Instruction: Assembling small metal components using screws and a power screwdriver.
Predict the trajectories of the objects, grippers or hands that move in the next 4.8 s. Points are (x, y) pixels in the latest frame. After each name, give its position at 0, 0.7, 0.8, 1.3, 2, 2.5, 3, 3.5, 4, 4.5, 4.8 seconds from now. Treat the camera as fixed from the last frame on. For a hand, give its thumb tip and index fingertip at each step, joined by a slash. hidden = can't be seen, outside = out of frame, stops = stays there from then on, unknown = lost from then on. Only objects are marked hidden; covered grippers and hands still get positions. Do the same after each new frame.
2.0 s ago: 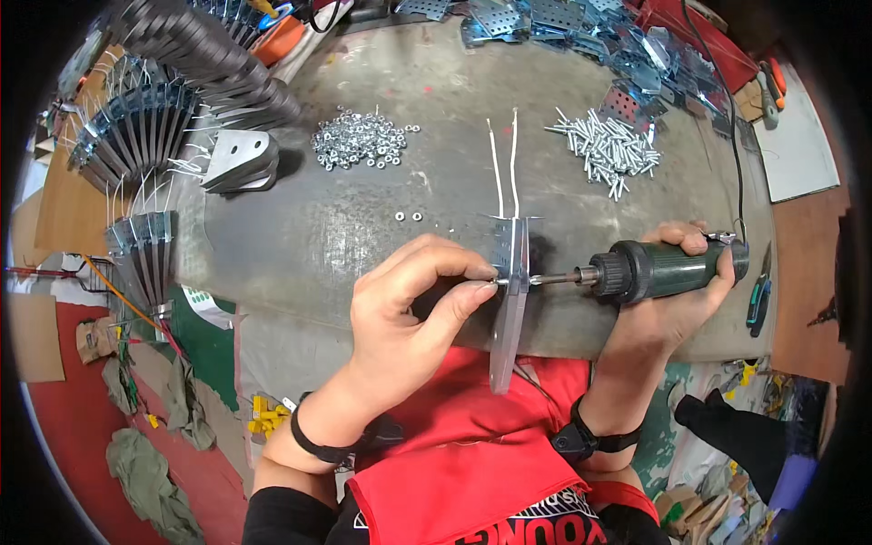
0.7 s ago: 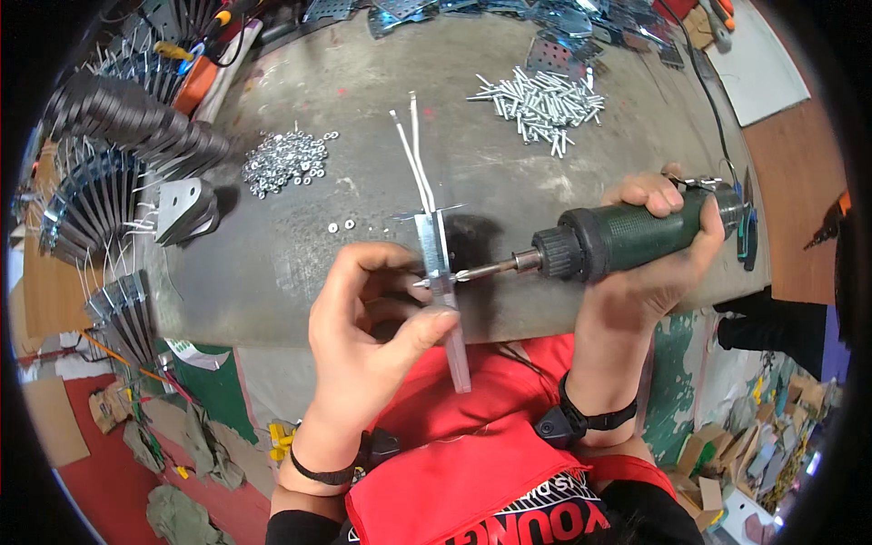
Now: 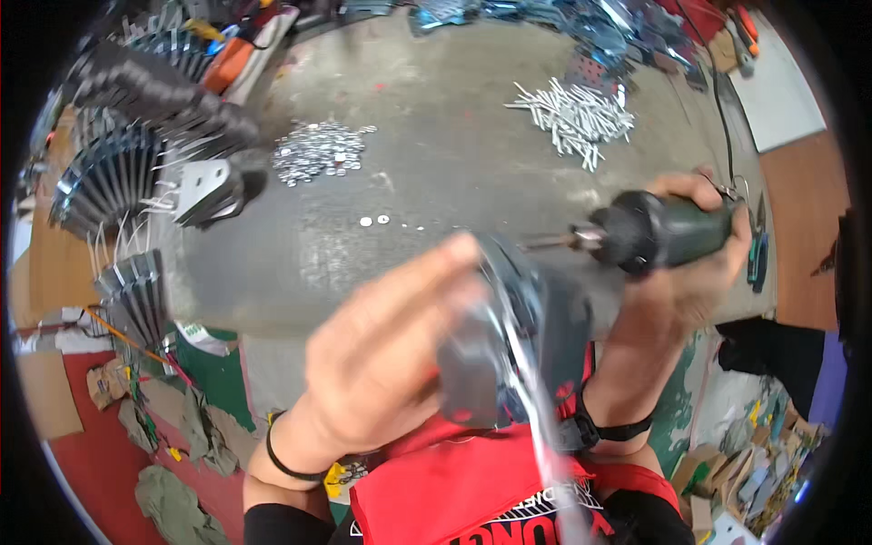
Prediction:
green power screwdriver: (665, 229) (644, 242) (643, 240) (642, 241) (645, 248) (733, 171) stops
wired heating plate with brackets attached: (507, 327) (494, 262) (488, 267) (482, 269) (475, 270) (489, 265) (231, 282) (107, 315) stops
gray triangular heating plate with wires: (203, 187) (203, 187) (203, 187) (203, 187) (203, 187) (203, 187) (203, 187) (203, 187) (208, 175) (445, 286) (549, 278)
perforated metal bracket: hidden hidden hidden hidden hidden hidden hidden hidden (607, 220) (525, 365) (587, 282)
small steel nut: (365, 221) (441, 276) (469, 284) (472, 285) hidden hidden hidden hidden hidden hidden hidden
left hand: (473, 360)/(454, 278) (420, 276)/(416, 267) (451, 294)/(447, 286) (462, 293)/(455, 280) (460, 296)/(455, 291) (454, 283)/(501, 256) (200, 318)/(242, 216) (128, 319)/(91, 306) (189, 247)/(155, 199) (395, 321)/(402, 285) (512, 305)/(535, 254)
right hand: (740, 209)/(705, 179) (713, 216)/(686, 192) (711, 212)/(685, 192) (713, 210)/(686, 193) (721, 216)/(697, 204) (750, 181)/(742, 164) (656, 90)/(650, 66) (664, 56)/(658, 42) (615, 190)/(622, 204) (554, 362)/(539, 340) (584, 292)/(585, 259)

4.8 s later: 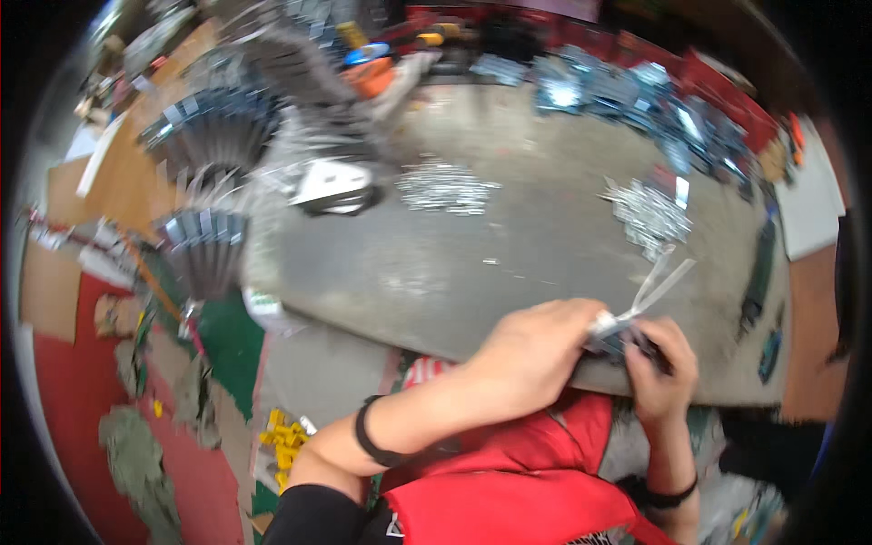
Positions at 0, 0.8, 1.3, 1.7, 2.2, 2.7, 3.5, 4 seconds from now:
gray triangular heating plate with wires: (599, 338) (546, 352) (549, 347) (558, 353) (551, 374) (598, 324) (591, 314) (579, 316)
perforated metal bracket: (629, 343) (569, 296) (569, 282) (578, 285) (587, 289) (623, 289) (608, 282) (599, 284)
perforated metal bracket: hidden hidden hidden hidden hidden hidden (546, 71) (515, 315)
silver screws: hidden hidden (611, 310) (615, 315) (567, 310) (597, 290) (587, 287) (576, 292)
left hand: (571, 350)/(598, 313) (551, 300)/(556, 272) (555, 296)/(559, 270) (567, 305)/(568, 281) (563, 342)/(562, 283) (585, 234)/(584, 220) (545, 101)/(550, 97) (513, 285)/(514, 268)
right hand: (626, 352)/(632, 325) (651, 250)/(658, 228) (614, 320)/(622, 304) (610, 325)/(617, 304) (576, 328)/(583, 316) (570, 350)/(635, 286) (568, 338)/(625, 279) (560, 341)/(617, 281)

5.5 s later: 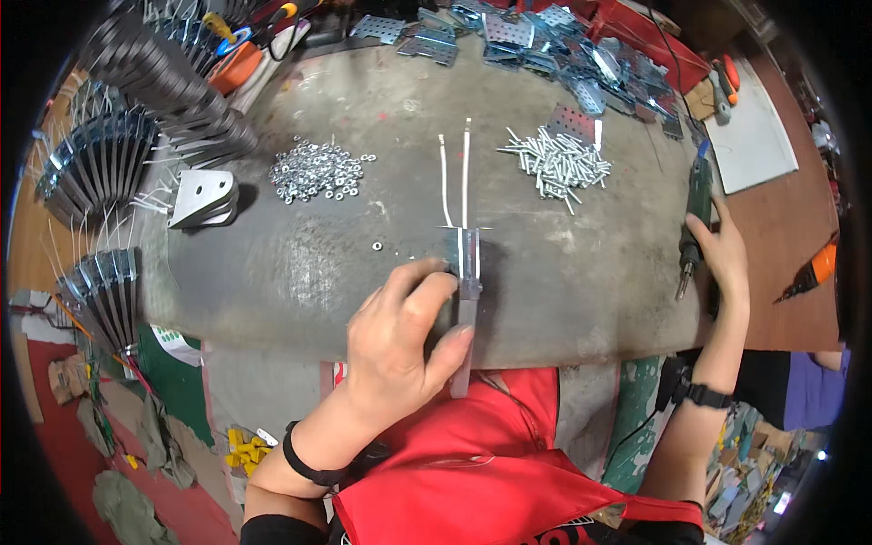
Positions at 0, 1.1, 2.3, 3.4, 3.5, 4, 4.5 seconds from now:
green power screwdriver: (696, 218) (612, 263) (613, 264) (612, 268) stops
small steel nut: (377, 245) (377, 245) (415, 283) (444, 294) stops
left hand: (466, 330)/(449, 280) (464, 334)/(445, 280) (396, 289)/(396, 275) (438, 300)/(429, 291) stops
right hand: (690, 220)/(714, 194) (682, 237)/(653, 219) stops

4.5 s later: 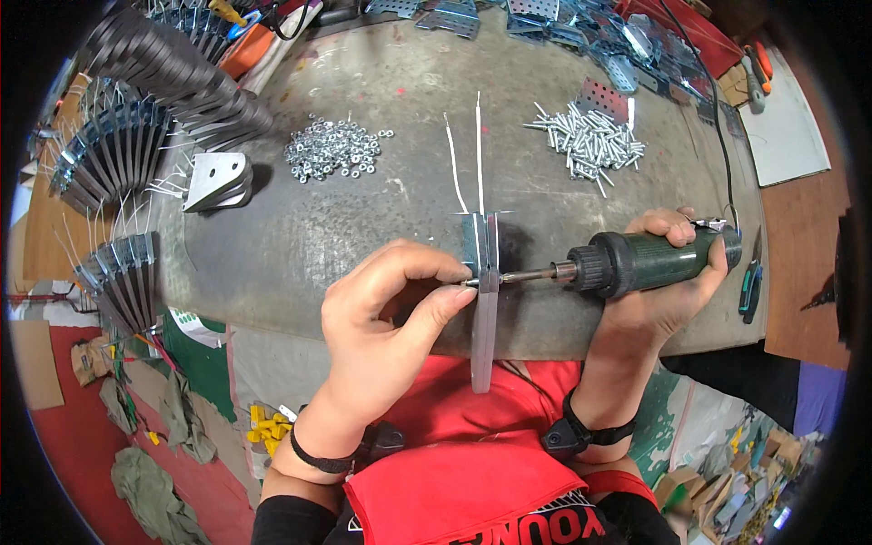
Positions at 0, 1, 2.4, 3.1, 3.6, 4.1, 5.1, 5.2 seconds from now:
gray triangular heating plate with wires: (485, 307) (484, 305) (484, 306) (483, 308) (485, 308) (483, 309) (495, 271) (523, 298)
perforated metal bracket: (495, 243) (489, 242) (492, 243) (490, 244) (491, 244) (490, 246) (517, 286) (558, 318)
perforated metal bracket: (471, 241) (468, 242) (468, 242) (467, 243) (471, 243) (474, 245) (464, 270) (486, 309)
left hand: (462, 288)/(457, 275) (461, 291)/(449, 277) (458, 283)/(451, 278) (458, 289)/(450, 275) (458, 294)/(453, 278) (461, 291)/(456, 287) (467, 332)/(452, 256) (471, 345)/(461, 259)
right hand: (718, 239)/(694, 214) (716, 239)/(690, 212) (716, 238)/(689, 212) (716, 241)/(689, 214) (718, 241)/(692, 220) (725, 251)/(702, 230) (729, 239)/(698, 213) (739, 241)/(708, 211)

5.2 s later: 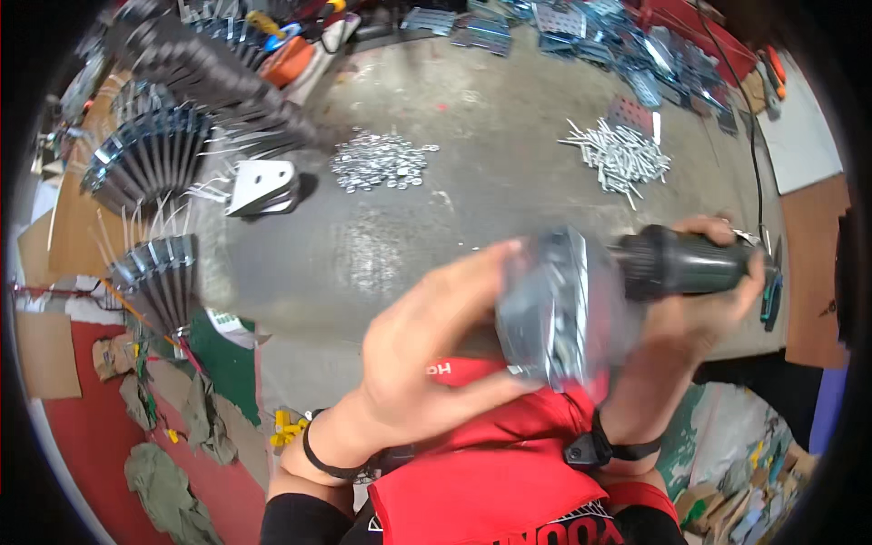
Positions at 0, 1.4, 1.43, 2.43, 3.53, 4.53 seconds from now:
green power screwdriver: (681, 263) (668, 270) (668, 272) (665, 262) stops
gray triangular heating plate with wires: (561, 302) (531, 250) (531, 250) (517, 265) (514, 268) (508, 266)
perforated metal bracket: (593, 320) (554, 298) (554, 298) (539, 316) (528, 321) (536, 313)
perforated metal bracket: (527, 313) (529, 304) (529, 304) (520, 321) (513, 325) (519, 319)
left hand: (512, 348)/(506, 266) (382, 262)/(385, 245) (391, 266)/(394, 252) (496, 297)/(493, 279) (492, 299)/(487, 282) (488, 291)/(490, 279)
right hand: (756, 246)/(727, 218) (728, 248)/(703, 225) (727, 248)/(703, 224) (730, 240)/(704, 218) (728, 239)/(700, 215) (727, 238)/(698, 213)

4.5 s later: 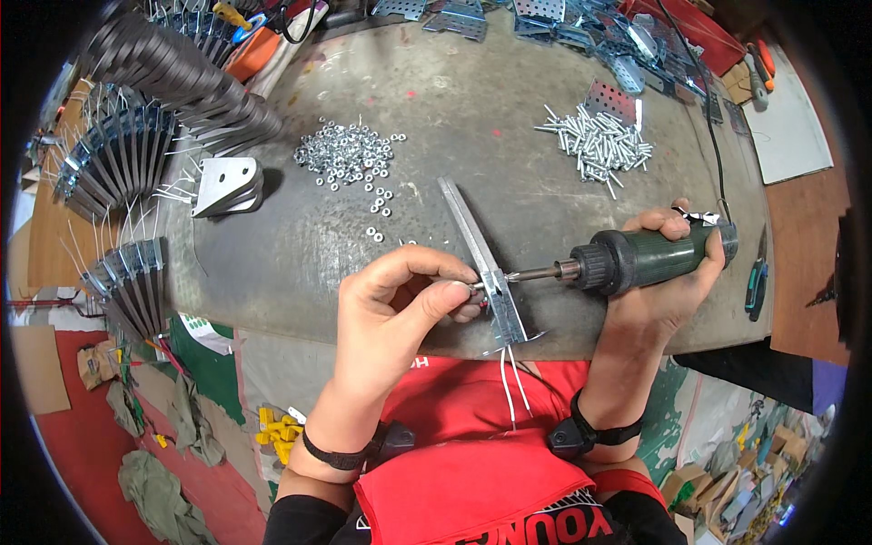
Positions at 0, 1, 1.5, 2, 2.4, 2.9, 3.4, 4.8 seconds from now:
green power screwdriver: (649, 256) (648, 259) (686, 246) hidden hidden hidden (752, 191) (752, 191)
gray triangular heating plate with wires: (484, 262) (476, 268) (490, 255) (292, 229) (82, 337) (83, 326) stops
perforated metal bracket: (514, 312) (494, 331) (503, 318) (268, 148) (80, 309) (87, 309) (87, 309) hidden
perforated metal bracket: (496, 317) (475, 335) (482, 321) hidden hidden hidden hidden hidden
gray triangular heating plate with wires: (225, 181) (225, 181) (225, 181) (225, 181) (225, 181) (225, 181) (240, 186) (496, 325)
perforated metal bracket: (613, 102) (613, 102) (613, 102) (613, 102) (635, 108) (676, 119) (503, 348) (513, 275)
left hand: (463, 288)/(464, 275) (454, 306)/(451, 296) (446, 305)/(468, 281) (275, 242)/(283, 145) (114, 313)/(72, 311) (123, 315)/(73, 316) (236, 205)/(253, 158) (488, 279)/(490, 260)
right hand: (715, 232)/(685, 205) (723, 238)/(693, 217) (741, 219)/(709, 196) (724, 174)/(724, 149) (662, 108)/(660, 95) (711, 130)/(714, 100) (581, 293)/(576, 257) (622, 100)/(621, 87)

